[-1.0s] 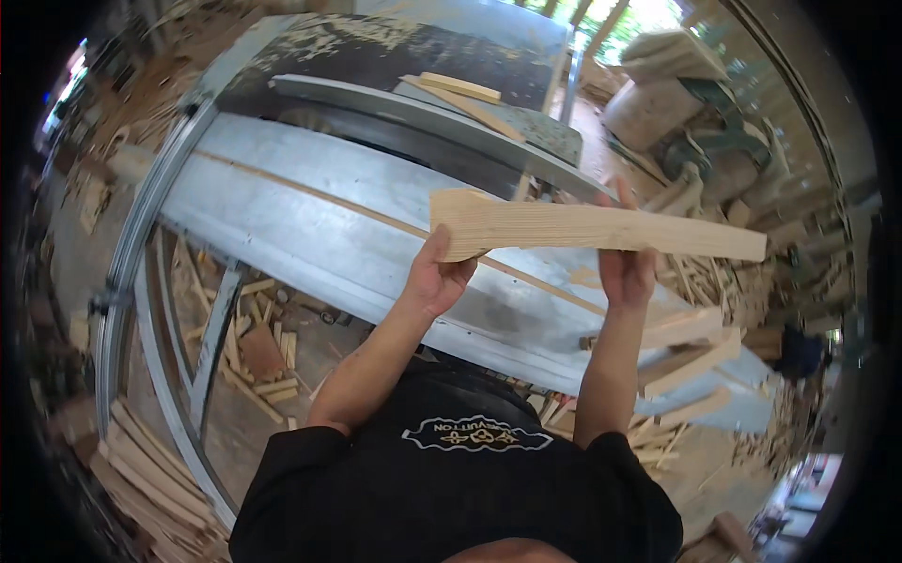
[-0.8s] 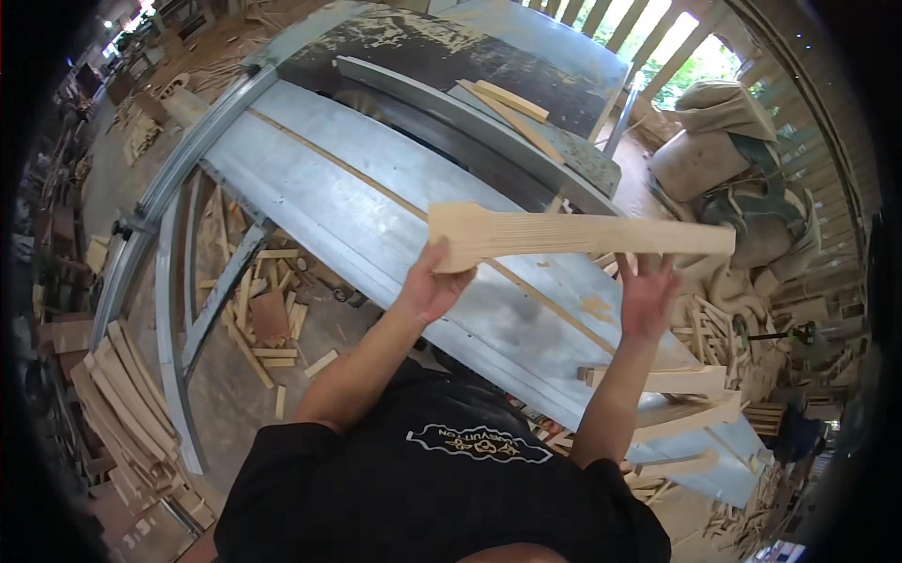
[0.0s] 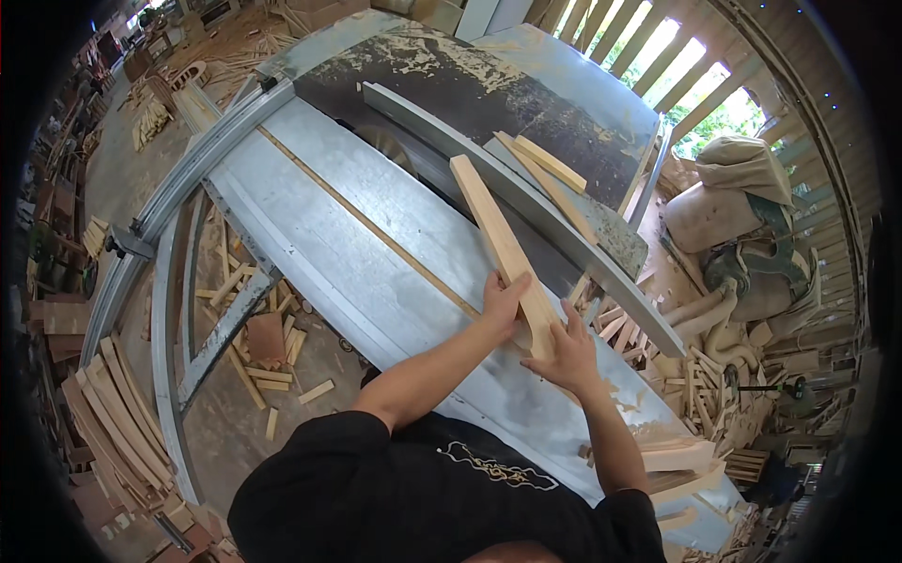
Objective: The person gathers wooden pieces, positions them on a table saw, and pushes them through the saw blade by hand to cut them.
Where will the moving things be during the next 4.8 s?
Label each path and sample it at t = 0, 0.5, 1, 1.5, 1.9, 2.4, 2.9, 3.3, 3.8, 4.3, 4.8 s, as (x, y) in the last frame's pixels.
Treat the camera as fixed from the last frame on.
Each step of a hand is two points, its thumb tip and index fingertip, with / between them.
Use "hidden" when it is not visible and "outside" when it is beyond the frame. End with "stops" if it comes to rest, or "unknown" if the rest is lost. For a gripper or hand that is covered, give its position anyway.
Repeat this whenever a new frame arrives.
curved tapered wooden piece: (510, 256) (498, 210) (492, 209) (476, 191) (478, 192) (467, 187) (435, 160) (428, 158) (433, 169) (426, 173) (425, 169)
left hand: (526, 275)/(515, 270) (537, 254)/(515, 244) (528, 271)/(505, 250) (363, 308)/(362, 291) (369, 311)/(370, 294) (371, 312)/(369, 296) (319, 253)/(317, 248) (340, 104)/(339, 101) (367, 111)/(360, 111) (354, 108)/(348, 109) (362, 109)/(355, 111)
right hand: (529, 359)/(551, 330) (560, 261)/(565, 246) (562, 258)/(563, 258) (579, 240)/(580, 225) (564, 257)/(560, 240) (543, 235)/(524, 218) (505, 207)/(492, 193) (501, 205)/(485, 189) (499, 198)/(501, 197) (496, 198)/(498, 178) (492, 197)/(500, 197)

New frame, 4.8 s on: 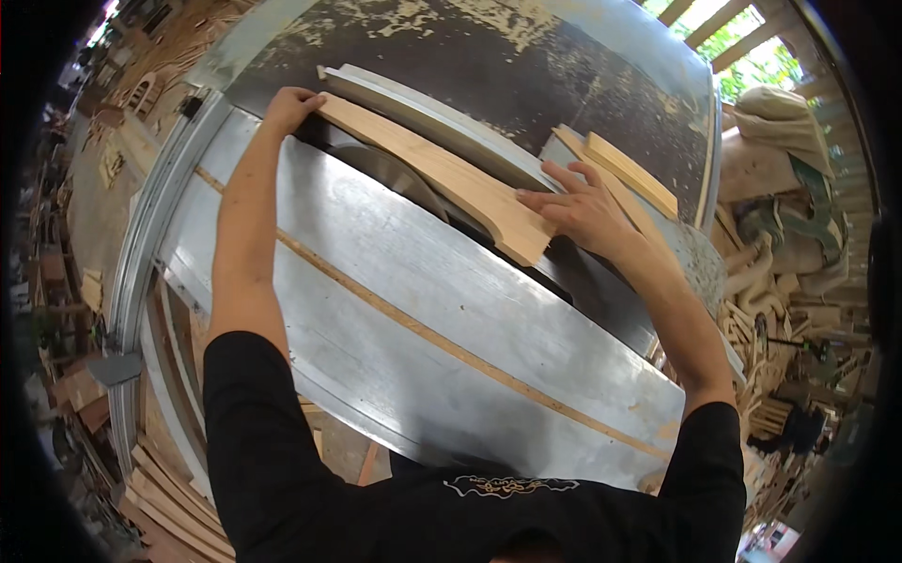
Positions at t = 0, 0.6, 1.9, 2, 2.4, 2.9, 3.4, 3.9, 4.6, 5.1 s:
curved tapered wooden piece: (437, 167) (425, 157) (400, 143) (400, 142) (396, 138) (396, 134) (391, 131) (381, 125) (373, 119) (355, 110)
left hand: (327, 98)/(318, 100) (308, 94)/(303, 93) (302, 91)/(279, 82) (300, 89)/(281, 79) (305, 92)/(286, 79) (305, 88)/(301, 72) (311, 90)/(302, 77) (305, 88)/(295, 75) (305, 84)/(300, 73) (301, 80)/(294, 69)
right hand: (550, 227)/(562, 225) (531, 211)/(538, 206) (500, 189)/(473, 166) (499, 187)/(472, 164) (491, 184)/(476, 168) (484, 174)/(452, 151) (477, 167)/(442, 146) (472, 163)/(439, 142) (455, 151)/(417, 128) (433, 134)/(403, 117)

